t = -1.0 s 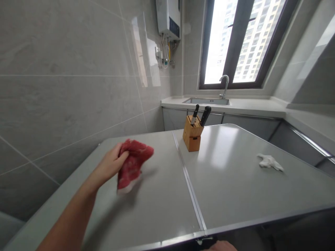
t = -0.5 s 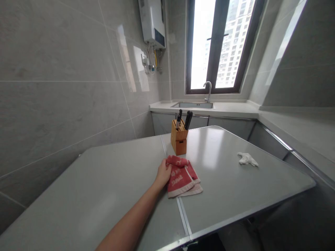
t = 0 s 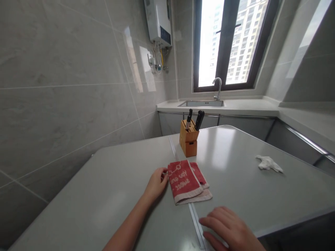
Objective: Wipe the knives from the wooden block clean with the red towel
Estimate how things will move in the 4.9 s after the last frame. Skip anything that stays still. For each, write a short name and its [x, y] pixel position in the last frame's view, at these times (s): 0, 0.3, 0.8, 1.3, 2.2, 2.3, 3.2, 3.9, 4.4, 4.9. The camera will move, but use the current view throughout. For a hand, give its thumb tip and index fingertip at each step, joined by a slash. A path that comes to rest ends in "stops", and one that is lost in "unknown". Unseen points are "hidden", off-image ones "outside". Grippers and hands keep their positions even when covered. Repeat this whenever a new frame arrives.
red towel: [187, 182] [184, 184] [183, 185] [186, 184] [190, 183] [191, 182] [186, 180] [184, 180] [178, 172] [176, 178]
left hand: [167, 174]/[169, 172] [161, 178]/[164, 178] [161, 179]/[165, 179] [161, 180]/[165, 180] [161, 181]/[165, 179] [162, 181]/[165, 179] [162, 181]/[166, 180] [174, 206]/[179, 183] [170, 195]/[174, 178] [169, 188]/[170, 187]
right hand: [208, 233]/[201, 227] [175, 167]/[174, 167] [177, 165]/[175, 164] [182, 163]/[185, 161] [192, 162]/[192, 163] [192, 161]/[193, 162] [187, 159]/[190, 161] [180, 174]/[183, 170] [177, 178]/[175, 165] [173, 183]/[175, 177]

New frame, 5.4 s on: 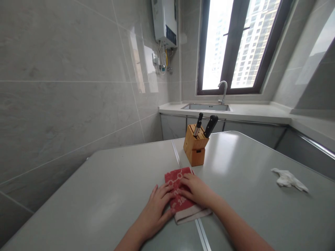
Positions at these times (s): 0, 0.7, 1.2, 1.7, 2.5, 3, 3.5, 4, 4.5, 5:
knife with silver and black handle: [197, 130] [197, 130] [197, 125] [192, 131] [165, 165] [153, 169] [150, 174] [149, 174] [146, 167] [153, 166]
left hand: [175, 210]/[178, 197] [172, 207]/[174, 194] [172, 207]/[173, 195] [172, 207]/[173, 194] [168, 196]/[171, 187] [158, 193]/[161, 176] [155, 191]/[158, 177] [157, 187]/[159, 183] [153, 182]/[154, 177] [154, 183]/[157, 178]
right hand: [181, 191]/[181, 188] [195, 132]/[202, 121] [194, 120]/[194, 122] [198, 141]/[199, 135] [180, 171]/[180, 171] [170, 180]/[163, 180] [160, 196]/[155, 188] [158, 206]/[154, 199] [175, 181]/[172, 181] [186, 173]/[192, 169]

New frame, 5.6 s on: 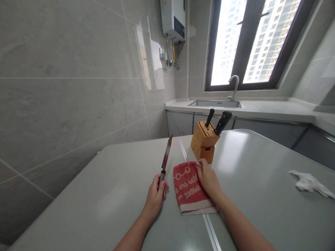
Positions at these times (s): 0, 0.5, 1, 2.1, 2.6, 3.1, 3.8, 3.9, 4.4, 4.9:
knife with silver and black handle: [165, 162] [173, 165] [180, 171] [186, 178] [186, 177] [185, 177] [183, 176] [182, 176] [172, 173] [170, 173]
left hand: [165, 180]/[166, 176] [168, 183]/[171, 178] [172, 187]/[176, 182] [177, 198]/[181, 193] [176, 196]/[179, 196] unknown
right hand: [197, 165]/[196, 164] [191, 169]/[190, 169] [193, 166]/[190, 167] [179, 186]/[180, 182] [180, 184]/[180, 180] [182, 181]/[181, 175] [184, 177]/[182, 171] stops

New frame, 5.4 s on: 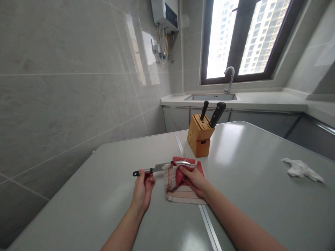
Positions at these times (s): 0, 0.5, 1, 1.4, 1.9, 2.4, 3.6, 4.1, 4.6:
left hand: [143, 170]/[148, 172] [142, 170]/[148, 172] [146, 169]/[149, 171] [146, 169]/[149, 171] [148, 169]/[150, 172] [151, 170]/[155, 172] [147, 169]/[151, 171] [152, 171]/[155, 173] [155, 172]/[158, 174]
right hand: [181, 168]/[178, 163] [185, 162]/[182, 160] [185, 162]/[182, 161] [185, 163]/[182, 160] [186, 162]/[183, 159] [186, 161]/[182, 158] [183, 165]/[181, 159] [179, 173]/[177, 165] [180, 172]/[178, 165]

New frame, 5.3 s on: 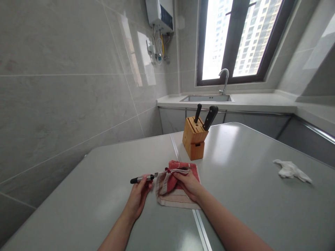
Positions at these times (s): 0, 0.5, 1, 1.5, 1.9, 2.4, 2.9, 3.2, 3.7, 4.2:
left hand: [146, 177]/[151, 176] [145, 176]/[149, 175] [144, 175]/[147, 175] [143, 175]/[147, 172] [142, 175]/[147, 174] [143, 175]/[147, 174] [144, 176]/[146, 173] [144, 175]/[146, 170] [145, 176]/[147, 174] [147, 177]/[148, 174]
right hand: [175, 173]/[173, 167] [174, 173]/[172, 166] [173, 173]/[172, 167] [173, 172]/[171, 167] [174, 171]/[171, 166] [174, 171]/[172, 165] [176, 171]/[173, 164] [177, 169]/[174, 164] [180, 165]/[177, 162] [182, 164]/[179, 161]

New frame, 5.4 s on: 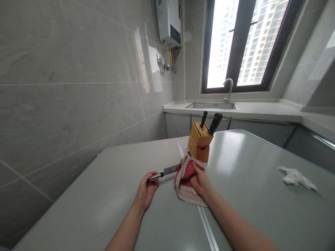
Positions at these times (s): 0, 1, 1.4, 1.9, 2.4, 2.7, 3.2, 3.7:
right hand: [194, 161]/[190, 158] [185, 169]/[182, 162] [186, 168]/[183, 161] [188, 167]/[185, 160] [190, 166]/[187, 163] [190, 165]/[189, 162] [189, 166]/[187, 161] [191, 163]/[189, 161]

